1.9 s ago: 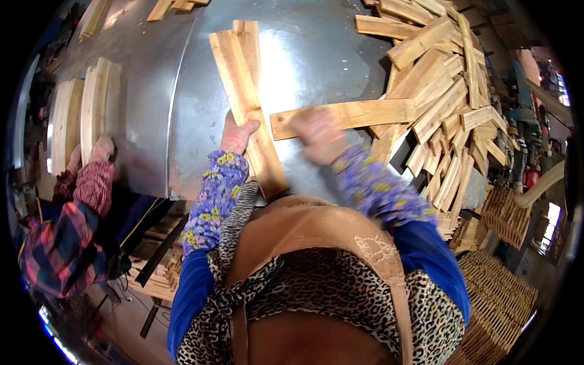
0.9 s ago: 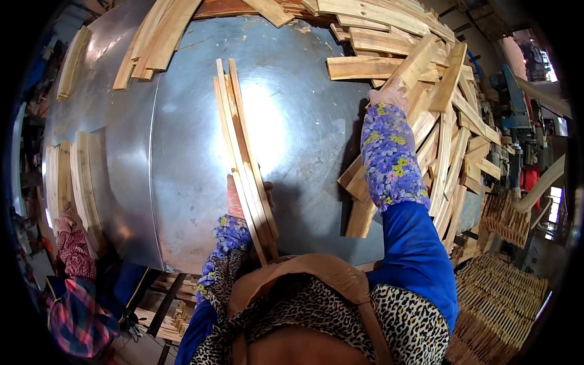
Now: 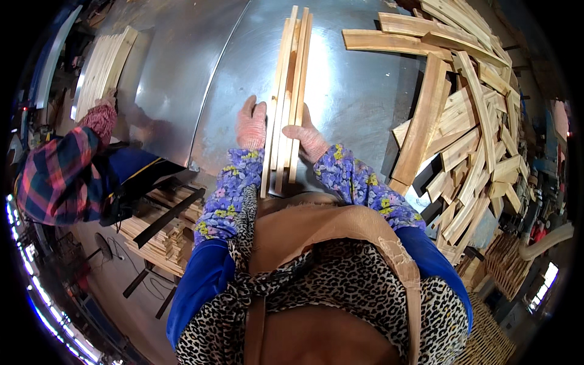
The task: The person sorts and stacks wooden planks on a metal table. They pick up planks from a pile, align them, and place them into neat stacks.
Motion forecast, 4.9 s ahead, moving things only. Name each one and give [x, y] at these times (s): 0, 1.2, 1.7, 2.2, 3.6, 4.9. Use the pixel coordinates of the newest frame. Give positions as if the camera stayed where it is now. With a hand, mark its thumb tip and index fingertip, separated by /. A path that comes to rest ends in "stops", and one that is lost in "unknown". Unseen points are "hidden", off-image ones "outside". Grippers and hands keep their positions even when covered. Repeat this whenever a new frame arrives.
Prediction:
bundle of wooden planks: [287, 100] [262, 100] [264, 92] [279, 80] [293, 76] [140, 64]
tan wooden plank: [422, 119] [422, 119] [422, 119] [431, 106] [303, 75] hidden
small stack of wooden planks: hidden hidden hidden hidden [362, 79] [338, 34]
left hand: [272, 105]/[267, 100] [189, 146]/[190, 122] [260, 128]/[250, 115] [277, 133]/[268, 102] [283, 142]/[265, 117] [330, 101]/[303, 60]
right hand: [285, 129]/[289, 102] [267, 144]/[291, 118] [261, 142]/[277, 123] [403, 133]/[422, 126] [354, 52]/[346, 59] [352, 32]/[326, 38]

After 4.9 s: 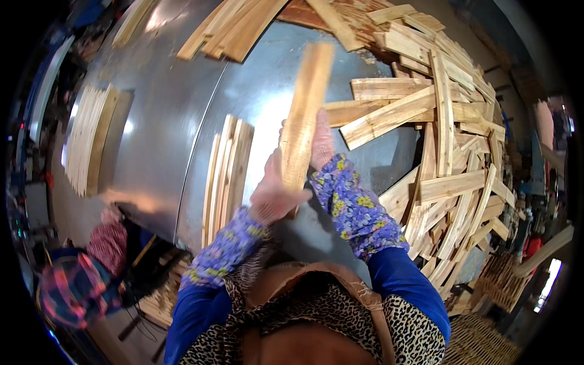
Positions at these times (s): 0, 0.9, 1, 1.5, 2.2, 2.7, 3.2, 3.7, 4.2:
small stack of wooden planks: [306, 114] [348, 139] [339, 147] [303, 172] [261, 168] [271, 171] [273, 170] [261, 190] [211, 180]
pale wooden slat: hidden [408, 88] [408, 88] [408, 88] [408, 88] [408, 88] [301, 195] [290, 211] [283, 194]
left hand: [298, 190]/[270, 148] [336, 148]/[330, 147] [324, 153]/[324, 162] [295, 185]/[302, 194] [254, 231]/[238, 215] [264, 238]/[240, 215] [268, 233]/[246, 209] [243, 224]/[244, 213] [217, 225]/[211, 213]
right hand: [321, 109]/[295, 116] [386, 130]/[380, 132] [395, 120]/[389, 122] [308, 231]/[308, 223] [353, 207]/[353, 189] [292, 166]/[310, 152] [302, 203]/[312, 178] [304, 217]/[298, 198] [311, 206]/[293, 184]

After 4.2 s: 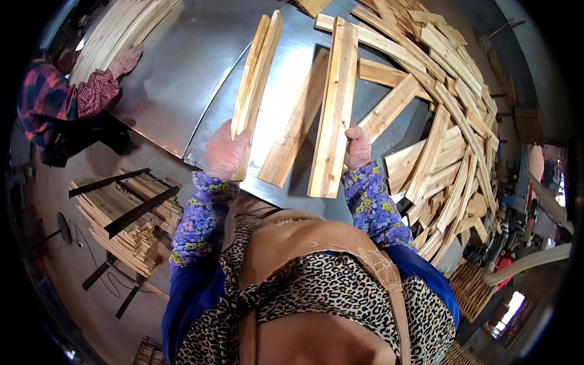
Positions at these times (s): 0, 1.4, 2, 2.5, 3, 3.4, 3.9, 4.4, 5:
small stack of wooden planks: [255, 87] [330, 93] hidden hidden hidden hidden hidden hidden hidden
reddish wooden plank: [297, 119] [297, 119] [297, 119] [297, 119] [297, 119] [297, 119] [300, 116] [284, 94] hidden
bunch of pale planks: hidden [319, 6] [328, 3] [332, 12] [340, 56] [297, 76] [268, 95] [288, 78] [317, 62]
long wooden plank: hidden [372, 11] [372, 11] [360, 11] [333, 59] hidden hidden hidden hidden
knotty wooden plank: [385, 111] [385, 111] [385, 111] [385, 111] [385, 111] [393, 126] [277, 93] hidden hidden
yellowish wooden plank: hidden hidden hidden hidden hidden hidden hidden [421, 51] [405, 48]
left hand: [248, 133]/[239, 124] [219, 132]/[204, 106] [287, 27]/[284, 7] [302, 32]/[292, 20] [321, 86]/[322, 81] [273, 97]/[284, 105] [249, 97]/[272, 114] [267, 107]/[287, 114] [294, 87]/[318, 102]
right hand: [349, 133]/[332, 113] [325, 138]/[349, 125] [432, 36]/[445, 31] [376, 32]/[377, 12] [338, 97]/[354, 89] [376, 128]/[395, 119] [289, 116]/[313, 100] [358, 72]/[363, 62] [413, 51]/[418, 43]

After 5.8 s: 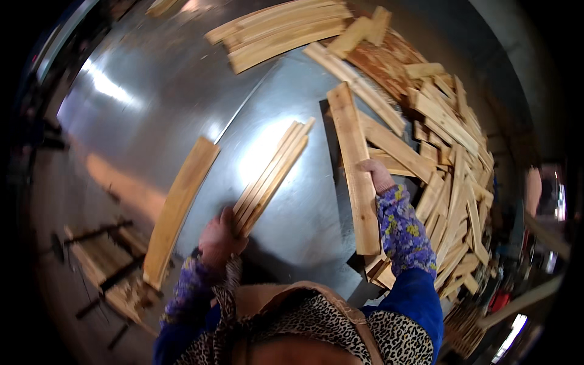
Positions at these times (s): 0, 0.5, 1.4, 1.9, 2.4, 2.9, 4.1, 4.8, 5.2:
bunch of pale planks: [272, 175] [269, 162] [269, 162] [269, 162] [269, 162] [252, 201] [280, 206] [290, 212] [290, 218]
yellowish wooden plank: [356, 169] [263, 190] [183, 188] [186, 197] [186, 197] [186, 197] hidden hidden hidden
pair of wooden planks: [394, 146] [394, 146] [359, 95] [357, 121] [305, 173] [265, 219] hidden hidden hidden
orange-toned wooden plank: [392, 162] [392, 162] [392, 162] [392, 162] [388, 148] [349, 200] [294, 239] hidden hidden
broad brown plank: hidden hidden hidden hidden hidden hidden [381, 265] [384, 255] [341, 239]
left hand: [245, 236]/[231, 208] [241, 215]/[249, 199] [177, 233]/[157, 207] [283, 207]/[282, 189] [263, 237]/[255, 219] [226, 244]/[214, 201] [252, 261]/[245, 231] [275, 266]/[268, 236] [348, 259]/[347, 252]
right hand: [361, 164]/[352, 160] [293, 204]/[270, 194] [360, 115]/[371, 89] [350, 124]/[339, 128] [384, 159]/[384, 132] [357, 170]/[351, 164] [296, 213]/[302, 211] [354, 292]/[381, 286] [386, 267]/[402, 258]

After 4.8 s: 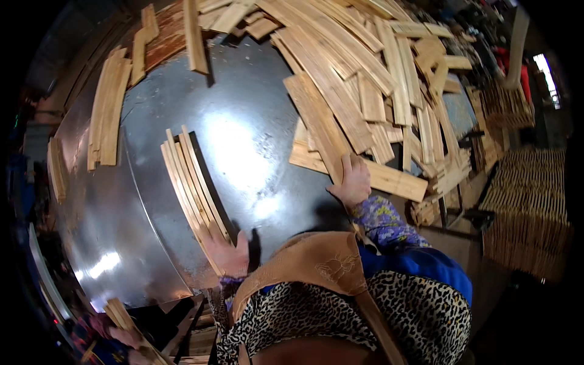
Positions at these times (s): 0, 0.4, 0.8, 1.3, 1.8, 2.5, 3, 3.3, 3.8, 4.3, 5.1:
bunch of pale planks: [193, 196] [201, 198] [201, 198] [196, 203] [185, 209] [177, 222] [191, 207] [186, 211] [91, 259] stops
broad brown plank: [321, 128] [270, 160] [232, 188] [210, 176] hidden hidden hidden hidden hidden hidden hidden
long pale plank: [327, 89] [327, 89] [317, 98] [242, 164] [224, 180] [169, 206] [190, 193] [179, 189] hidden hidden hidden
bundle of light wooden slats: hidden hidden hidden hidden hidden hidden hidden hidden [239, 85] [230, 132] [238, 165]
pair of knotty planks: hidden hidden hidden hidden hidden hidden hidden [257, 86] [268, 71] [276, 98] [255, 152]
left hand: [242, 234]/[210, 223] [288, 167]/[288, 162] [245, 189]/[242, 184] [249, 195]/[209, 187] [218, 236]/[186, 224] [181, 259]/[182, 258] [186, 228]/[198, 226] [174, 234]/[172, 231] [241, 128]/[221, 119] [236, 170]/[237, 162] [263, 182]/[257, 176]
right hand: [334, 182]/[346, 152] [330, 134]/[335, 111] [343, 129]/[336, 105] [269, 201]/[267, 173] [245, 219]/[247, 192] [203, 240]/[198, 212] [212, 232]/[215, 201] [213, 242]/[211, 208] [273, 105]/[299, 79] [279, 121]/[282, 111] [259, 163]/[259, 149]

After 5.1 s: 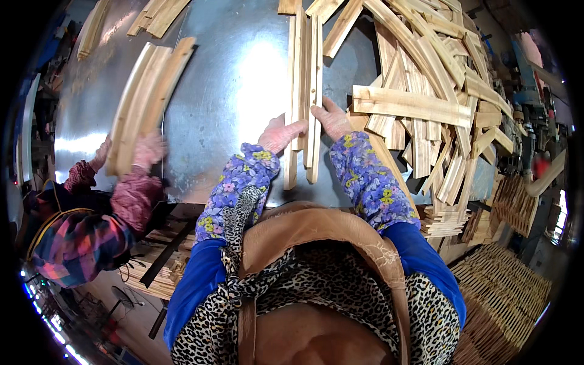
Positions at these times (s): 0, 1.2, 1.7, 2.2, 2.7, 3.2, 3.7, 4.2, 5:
bundle of light wooden slats: [296, 96] [237, 63] [241, 51] [232, 58] [217, 108] [208, 117] [186, 128] [172, 147] [187, 119]
golden wooden plank: [288, 6] outside [255, 69] hidden hidden hidden hidden hidden hidden
pale yellow plank: hidden outside outside [333, 19] [229, 98] [235, 110] [215, 54] [229, 29] outside
left hand: [306, 126]/[299, 119] [238, 131]/[217, 109] [247, 123]/[229, 101] [237, 123]/[214, 103] [210, 134]/[222, 129] [208, 151]/[209, 144] [195, 163]/[191, 159] [172, 178]/[175, 175] [172, 183]/[176, 185]
right hand: [313, 107]/[316, 97] [289, 3]/outside [308, 16]/outside [342, 48]/[342, 37] [242, 134]/[238, 139] [251, 133]/[243, 132] [280, 94]/[277, 84] [184, 125]/[171, 125] [251, 49]/[252, 37]

